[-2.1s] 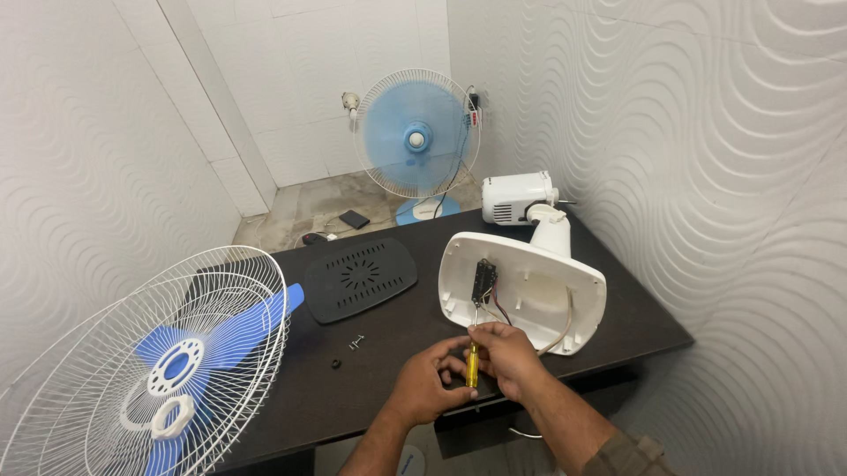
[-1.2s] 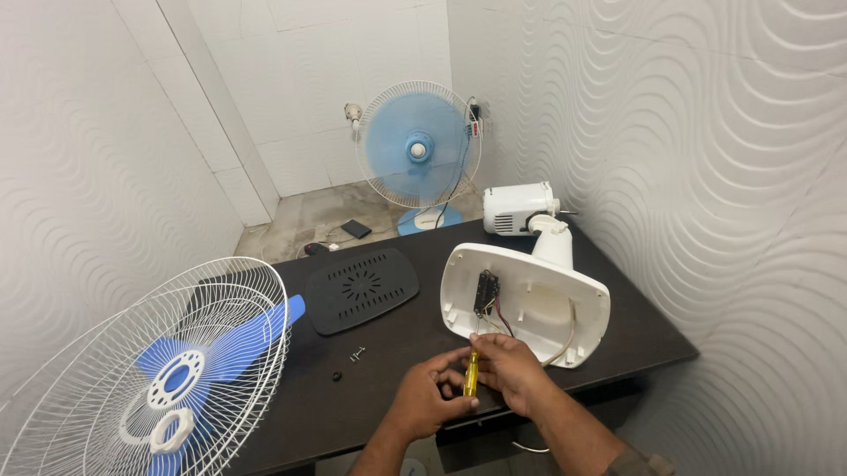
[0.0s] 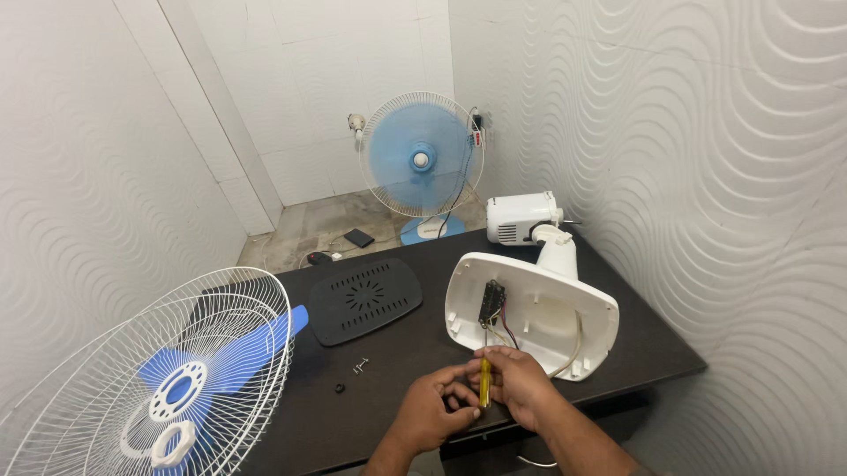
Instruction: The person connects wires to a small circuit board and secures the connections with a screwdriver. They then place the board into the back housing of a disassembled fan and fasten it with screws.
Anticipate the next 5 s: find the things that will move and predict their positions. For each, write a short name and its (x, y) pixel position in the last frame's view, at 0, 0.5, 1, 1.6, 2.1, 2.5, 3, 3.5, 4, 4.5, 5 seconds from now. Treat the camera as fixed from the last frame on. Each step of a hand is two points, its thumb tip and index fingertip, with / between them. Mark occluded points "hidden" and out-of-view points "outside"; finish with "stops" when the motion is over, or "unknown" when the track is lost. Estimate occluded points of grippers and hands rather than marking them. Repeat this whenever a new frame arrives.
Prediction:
left hand: (477, 418)/(479, 367) (483, 427)/(481, 365) (481, 422)/(477, 365) (477, 419)/(475, 357) (480, 417)/(477, 352) (480, 416)/(473, 351) (482, 416)/(477, 358) (479, 416)/(477, 353) (483, 418)/(476, 356) (480, 416)/(477, 352) (482, 417)/(476, 349)

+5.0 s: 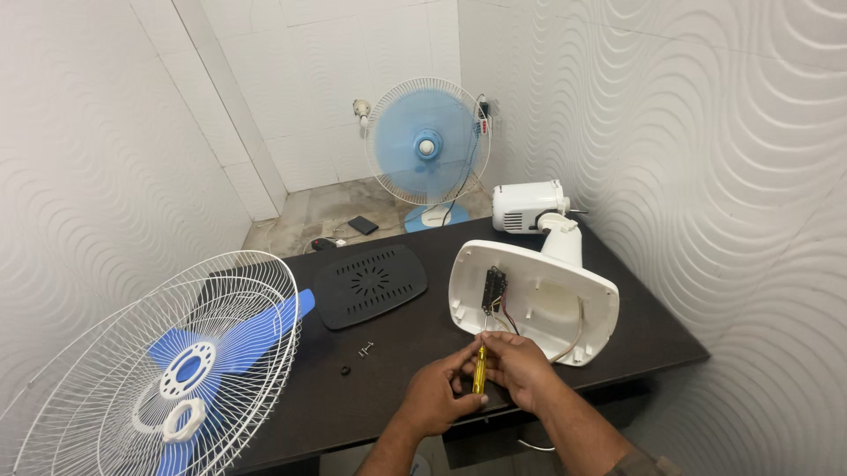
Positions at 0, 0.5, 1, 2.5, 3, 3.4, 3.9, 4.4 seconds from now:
yellow-handled screwdriver: (480, 366) (481, 364) (482, 365) (474, 361) (470, 356) (470, 356) (450, 332) (384, 334)
left hand: (482, 405)/(478, 339) (484, 404)/(478, 336) (482, 404)/(480, 339) (479, 393)/(479, 333) (473, 385)/(477, 335) (473, 383)/(473, 337) (440, 346)/(449, 327) (380, 352)/(378, 329)
right hand: (486, 331)/(477, 343) (485, 330)/(477, 342) (487, 330)/(477, 342) (486, 332)/(478, 337) (487, 325)/(480, 335) (487, 328)/(479, 334) (479, 348)/(478, 345) (476, 364)/(480, 356)

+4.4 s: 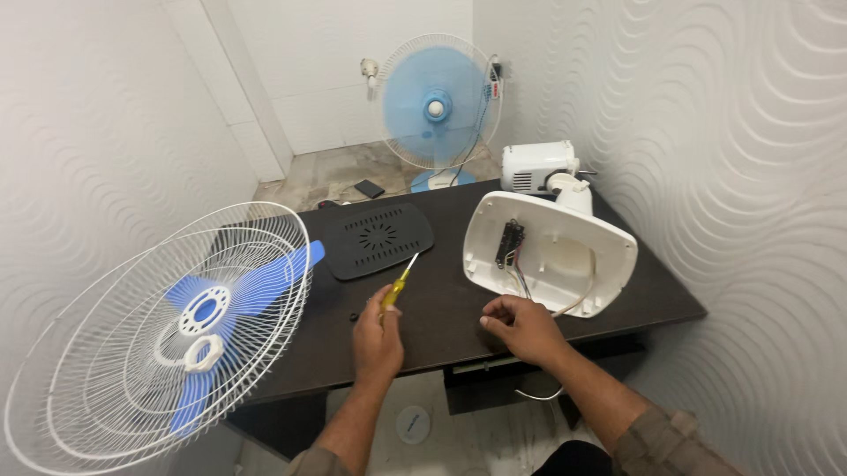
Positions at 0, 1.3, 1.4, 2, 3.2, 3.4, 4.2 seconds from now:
yellow-handled screwdriver: (396, 288) (322, 319) (320, 319) (317, 321) (316, 338) stops
left hand: (390, 307)/(388, 286) (340, 340)/(329, 323) (340, 339)/(327, 323) (338, 340)/(329, 326) (471, 335)/(471, 323) (495, 331)/(490, 314) (539, 310)/(533, 305)
right hand: (484, 322)/(488, 315) (445, 336)/(445, 306) (445, 336)/(445, 306) (451, 329)/(455, 313) (552, 341)/(557, 335) (580, 318)/(596, 318) (577, 287)/(574, 286)

